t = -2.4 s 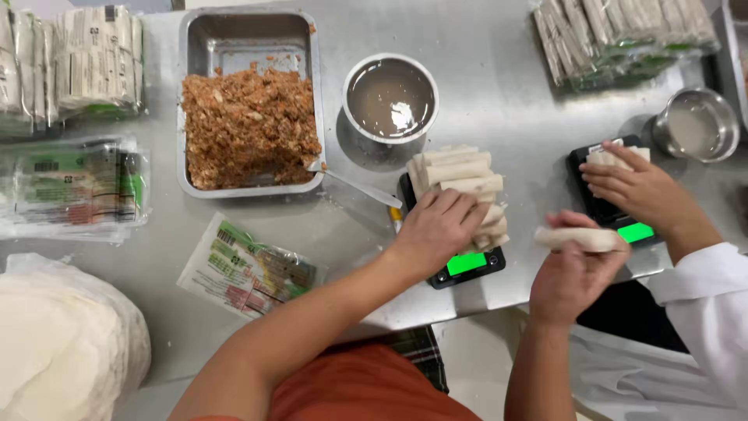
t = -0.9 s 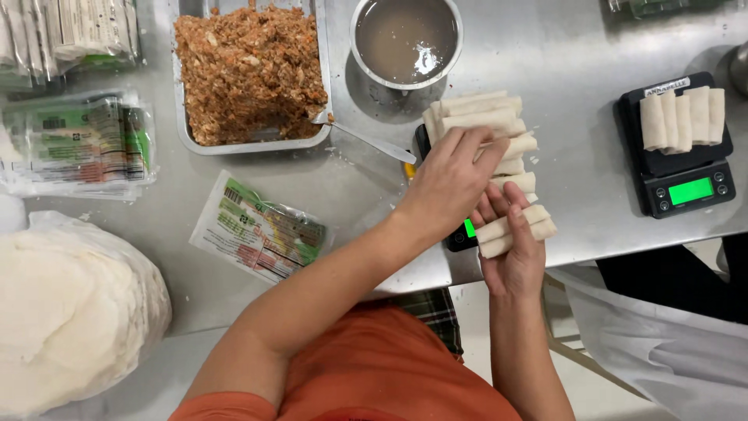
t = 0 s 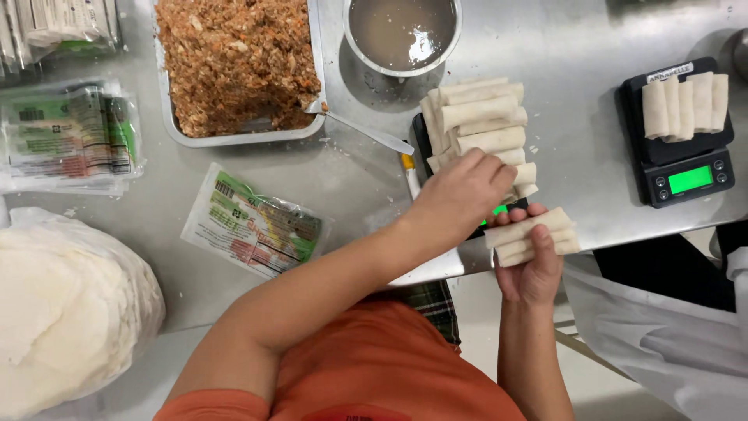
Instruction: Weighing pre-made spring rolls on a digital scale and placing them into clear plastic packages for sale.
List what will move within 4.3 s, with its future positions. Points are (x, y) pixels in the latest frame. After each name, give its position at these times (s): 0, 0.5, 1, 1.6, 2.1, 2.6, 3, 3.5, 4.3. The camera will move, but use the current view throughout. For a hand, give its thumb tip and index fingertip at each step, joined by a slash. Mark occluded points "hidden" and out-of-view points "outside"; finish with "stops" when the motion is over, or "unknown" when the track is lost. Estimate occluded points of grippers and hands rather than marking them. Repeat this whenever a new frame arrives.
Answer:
bunch of spring rolls: (532, 236) (528, 229) (527, 237) (523, 213) (521, 214) (478, 244) (382, 314) (226, 319) (335, 337)
clear plastic bag with green label: (254, 225) (254, 225) (254, 225) (254, 225) (254, 225) (254, 225) (254, 225) (254, 225) (271, 237)
left hand: (498, 185)/(504, 176) (501, 223)/(522, 201) (484, 142)/(489, 130) (494, 193)/(508, 173) (490, 134)/(494, 87) (413, 192)/(438, 156) (306, 346)/(319, 277) (196, 372)/(148, 294) (274, 298)/(277, 279)
right hand: (540, 230)/(533, 207) (529, 215)/(529, 191) (526, 225)/(521, 195) (523, 203)/(525, 180) (518, 203)/(519, 182) (468, 240)/(467, 211) (383, 295)/(382, 266) (281, 331)/(301, 292) (347, 377)/(344, 296)

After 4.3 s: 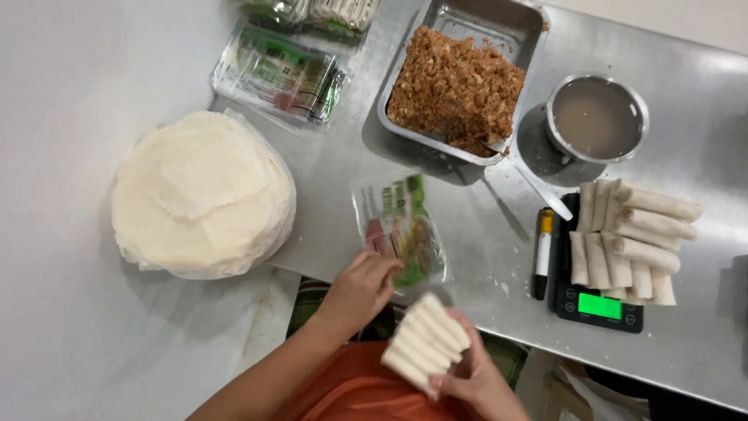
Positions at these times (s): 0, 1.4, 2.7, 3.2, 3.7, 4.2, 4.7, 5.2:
bunch of spring rolls: (425, 344) (453, 268) (409, 267) (372, 249) (373, 234) (385, 224) (399, 223) (416, 221)
clear plastic bag with green label: (400, 229) (418, 229) (400, 244) (378, 246) (376, 237) (395, 241) (432, 252) (455, 224)
left hand: (388, 280)/(402, 265) (455, 306)/(479, 294) (445, 300)/(443, 299) (416, 311)/(441, 294) (411, 265)/(398, 245) (422, 319)/(447, 307) (439, 226)/(445, 202) (670, 208)/(674, 222)
right hand: (428, 386)/(444, 312) (453, 308)/(487, 271) (429, 329)/(441, 289) (422, 281)/(424, 245) (419, 311)/(414, 286) (385, 297)/(377, 283) (629, 313)/(618, 299) (712, 306)/(746, 308)

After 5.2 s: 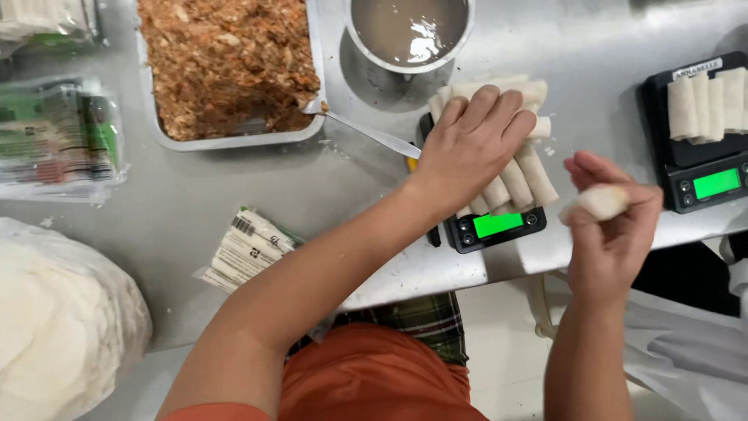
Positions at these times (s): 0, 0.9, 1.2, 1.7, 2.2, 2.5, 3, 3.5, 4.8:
bunch of spring rolls: (598, 203) (530, 247) (523, 241) (525, 235) (521, 232) (519, 220) (532, 234) (535, 225) (515, 217)
left hand: (498, 110)/(507, 126) (492, 136)/(507, 122) (484, 171)/(518, 140) (507, 208)/(525, 174) (491, 107)/(512, 65) (489, 189)/(506, 154) (490, 119)/(492, 115) (501, 202)/(522, 169) (500, 84)/(503, 60)
right hand: (578, 204)/(608, 196) (534, 228)/(522, 205) (531, 219)/(515, 188) (532, 216)/(516, 181) (528, 216)/(521, 198) (515, 199)/(515, 173) (539, 221)/(533, 189) (537, 216)/(530, 185) (520, 208)/(508, 181)

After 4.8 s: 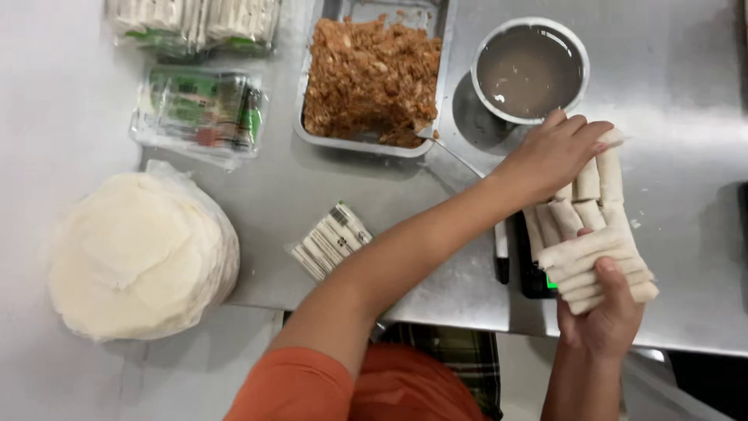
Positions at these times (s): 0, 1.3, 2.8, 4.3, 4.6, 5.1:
bunch of spring rolls: (331, 240) (331, 240) (336, 245) (322, 199) (319, 211) (312, 210)
clear plastic bag with green label: (334, 243) (334, 243) (361, 265) (329, 221) (321, 233) (306, 236)
bunch of spring rolls: (596, 269) (420, 303) (402, 295) (334, 249) (312, 262) (295, 261)
left hand: (602, 148)/(608, 129) (427, 331)/(390, 217) (314, 240)/(307, 213) (330, 287)/(325, 255) (291, 296)/(287, 273) (294, 292)/(299, 305)
right hand: (604, 260)/(594, 235) outside/(532, 278) (414, 323)/(438, 284) (349, 281)/(332, 234) (305, 308)/(301, 251) (397, 289)/(386, 283)

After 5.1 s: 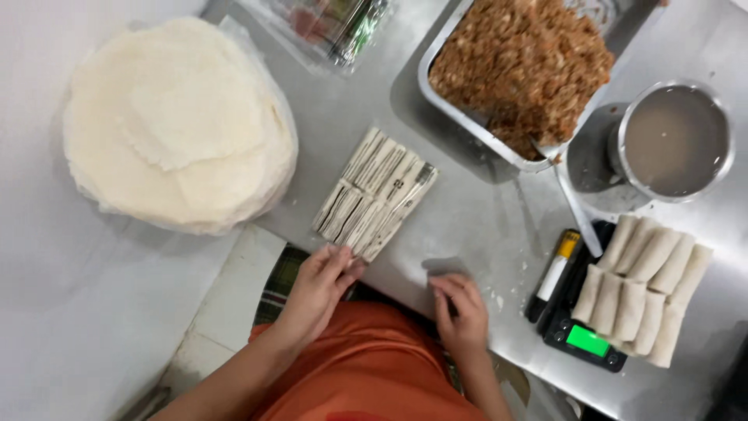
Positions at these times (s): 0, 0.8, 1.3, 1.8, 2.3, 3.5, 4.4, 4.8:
clear plastic bag with green label: hidden (343, 8) (360, 16) (401, 232) (398, 235) (468, 263) (448, 288) (423, 223)
left hand: (344, 252)/(344, 267) outside (350, 21)/(353, 41) (440, 291)/(447, 273) (427, 260)/(444, 262) (451, 333)/(485, 322) (431, 236)/(427, 227) (568, 284)/(622, 295)
right hand: (439, 289)/(430, 279) (448, 285)/(440, 279) (452, 281)/(443, 262) (432, 284)/(433, 281) (438, 284)/(441, 292) (484, 316)/(461, 298) (524, 341)/(463, 272) (664, 343)/(685, 332)

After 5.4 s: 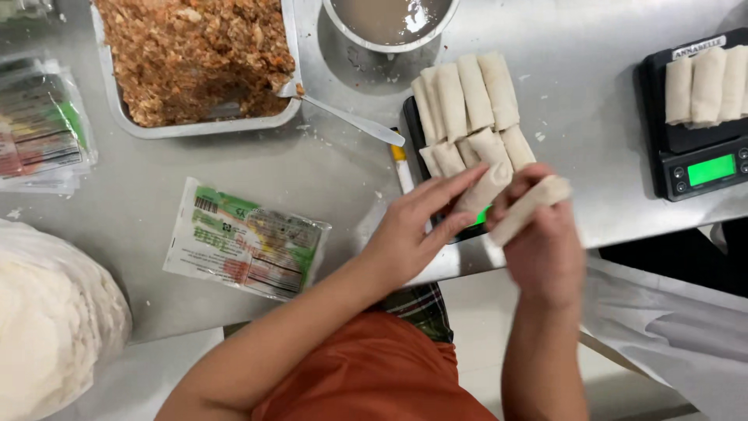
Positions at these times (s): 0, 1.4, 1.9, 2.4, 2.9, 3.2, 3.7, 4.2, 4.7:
bunch of spring rolls: (529, 209) (496, 254) (490, 242) (490, 245) (509, 249) (523, 259) (492, 265) (408, 283) (348, 249)
left hand: (477, 217)/(483, 164) (456, 174)/(473, 169) (455, 228)/(473, 214) (451, 197)/(452, 184) (467, 200)/(492, 190) (484, 174)/(485, 182) (429, 228)/(455, 191) (404, 330)/(365, 216) (319, 321)/(287, 215)
right hand: (546, 206)/(532, 168) (485, 243)/(481, 216) (475, 233)/(484, 205) (489, 236)/(493, 212) (506, 241)/(515, 233) (522, 250)/(515, 232) (486, 252)/(478, 248) (382, 289)/(398, 204) (285, 321)/(438, 212)

